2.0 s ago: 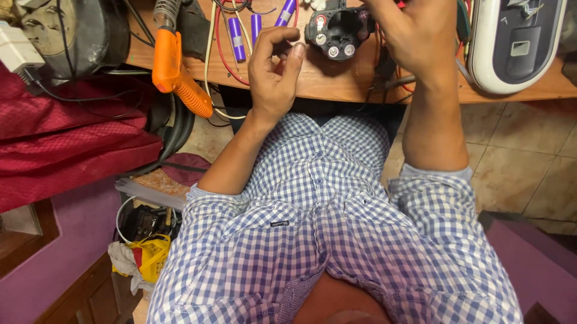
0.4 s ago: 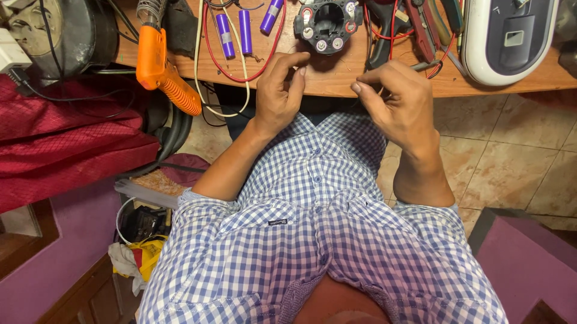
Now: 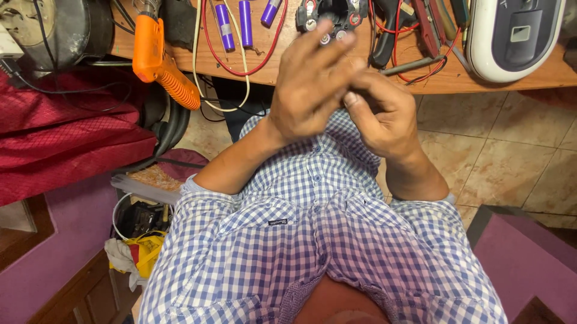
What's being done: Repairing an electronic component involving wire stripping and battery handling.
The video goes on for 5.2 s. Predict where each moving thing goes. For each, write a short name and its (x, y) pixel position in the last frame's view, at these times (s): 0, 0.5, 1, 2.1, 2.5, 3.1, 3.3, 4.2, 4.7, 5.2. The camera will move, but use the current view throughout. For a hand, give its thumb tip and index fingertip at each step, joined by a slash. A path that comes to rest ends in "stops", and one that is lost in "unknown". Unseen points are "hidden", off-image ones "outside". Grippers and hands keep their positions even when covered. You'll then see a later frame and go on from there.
left hand: (346, 87)/(358, 58) (296, 46)/(298, 30) (312, 56)/(313, 39) (308, 61)/(312, 49) (311, 66)/(316, 55) (324, 69)/(326, 52) (332, 62)/(337, 44) (322, 42)/(319, 27) (333, 44)/(335, 38) (332, 41)/(335, 34)

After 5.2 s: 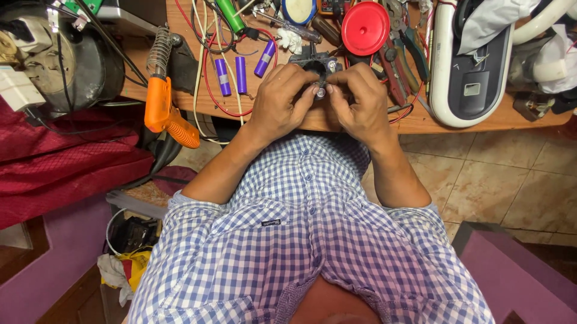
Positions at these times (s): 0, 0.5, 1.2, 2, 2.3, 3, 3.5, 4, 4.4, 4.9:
utility knife with red handle: (392, 70) (392, 70) (391, 45) (354, 83) (358, 84) (354, 87) (346, 84) (342, 86) (350, 89) (354, 89)
short thin copper wire: (323, 83) (319, 82) (319, 88) (320, 94) (320, 93) (312, 99) (312, 97) (312, 100) (317, 99) (316, 98)
left hand: (316, 84)/(318, 78) (311, 85)/(314, 81) (298, 68)/(302, 59) (314, 96)/(318, 93) (307, 95)/(310, 95) (292, 90)/(289, 88) (305, 98)/(309, 90) (307, 101)/(312, 92) (313, 109)/(311, 104) (308, 105)/(304, 103)
right hand: (328, 83)/(328, 79) (322, 91)/(331, 73) (384, 60)/(400, 31) (327, 95)/(327, 91) (332, 88)/(332, 97) (329, 93)/(330, 101) (320, 96)/(323, 97) (315, 102)/(318, 101) (323, 95)/(326, 97) (330, 93)/(333, 95)

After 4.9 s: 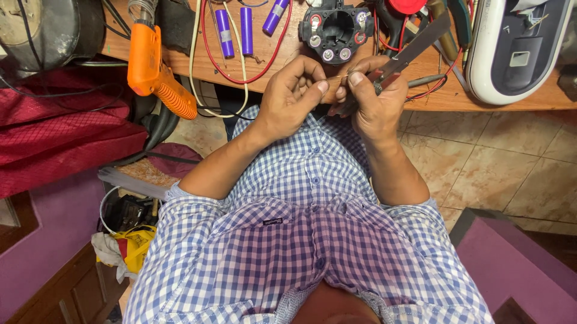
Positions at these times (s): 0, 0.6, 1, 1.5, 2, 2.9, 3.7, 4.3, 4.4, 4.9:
utility knife with red handle: (389, 72) (383, 72) (385, 77) (385, 79) (383, 77) (387, 73) (382, 73) (382, 81) (373, 81) (409, 35)
left hand: (327, 86)/(323, 82) (330, 80)/(326, 79) (330, 82)/(325, 82) (333, 83)/(329, 82) (331, 82)/(330, 80) (332, 88)/(334, 70) (329, 85)/(331, 76) (323, 79)/(324, 79) (324, 81)/(324, 82) (316, 74)/(317, 74)
right hand: (353, 73)/(356, 75) (346, 81)/(346, 72) (346, 78)/(349, 75) (348, 79)/(349, 78) (346, 81)/(348, 78) (353, 77)/(354, 82) (351, 76)/(352, 83) (342, 87)/(349, 70) (338, 85)/(341, 79) (402, 38)/(418, 14)

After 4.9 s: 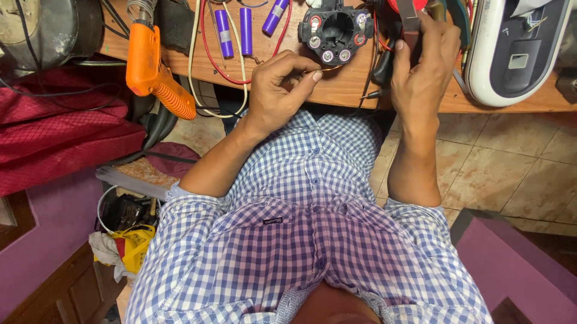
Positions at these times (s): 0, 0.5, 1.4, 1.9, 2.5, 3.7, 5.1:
utility knife with red handle: (411, 34) (411, 33) (421, 43) stops
short thin copper wire: (331, 69) (332, 71) (330, 82) (329, 85) (337, 82) (333, 85) (330, 82)
left hand: (317, 73)/(318, 73) (321, 74)/(320, 73) (325, 79)/(323, 81) (327, 85)/(325, 86) (330, 81)/(328, 79) (331, 85)/(329, 83) (329, 79)/(324, 83)
right hand: (404, 37)/(420, 12) (404, 39)/(427, 11) (334, 84)/(339, 78) (335, 86)/(337, 81) (336, 82)/(339, 79) (335, 96)/(338, 84) (336, 91)/(339, 84)

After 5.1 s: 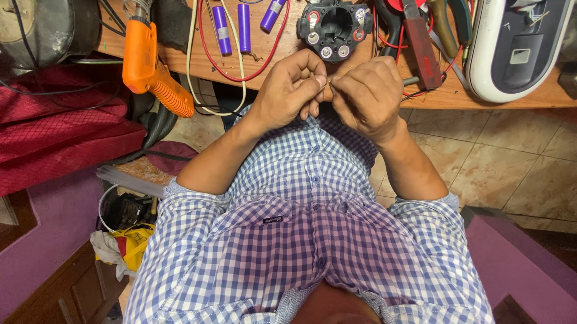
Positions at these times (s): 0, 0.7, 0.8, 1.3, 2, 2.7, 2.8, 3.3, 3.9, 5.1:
short thin copper wire: (328, 80) (331, 83) (330, 85) (329, 81) (331, 81) (331, 82) (330, 81) (332, 82) (331, 90) (343, 61)
left hand: (326, 77)/(322, 81) (328, 84)/(325, 84) (327, 86)/(324, 85) (327, 82)/(325, 84) (328, 80)/(325, 82) (325, 76)/(323, 80) (324, 77)/(322, 80) (326, 79)/(324, 82) (326, 77)/(325, 81) (295, 60)/(294, 65)
right hand: (334, 88)/(336, 81) (334, 91)/(338, 85) (334, 91)/(336, 86) (337, 84)/(336, 80) (336, 90)/(338, 81) (340, 83)/(340, 82) (336, 84)/(338, 82) (339, 82)/(338, 84) (336, 93)/(338, 100) (355, 61)/(357, 72)

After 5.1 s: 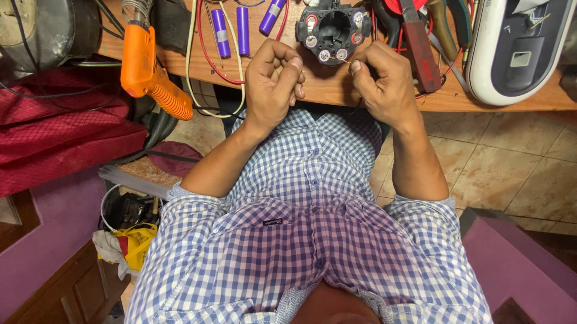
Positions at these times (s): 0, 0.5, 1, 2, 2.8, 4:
utility knife with red handle: (417, 40) (417, 40) (417, 40) (417, 40) (433, 31) (342, 87)
short thin copper wire: (344, 61) (340, 77) (337, 77) (338, 79) (324, 66) (331, 79)
left hand: (296, 60)/(295, 65) (332, 76)/(331, 68) (326, 75)/(322, 77) (331, 81)/(330, 83) (317, 65)/(318, 60) (321, 79)/(323, 80)
right hand: (356, 62)/(358, 73) (349, 76)/(353, 86) (346, 78)/(351, 74) (347, 78)/(347, 83) (426, 31)/outside (337, 96)/(337, 74)

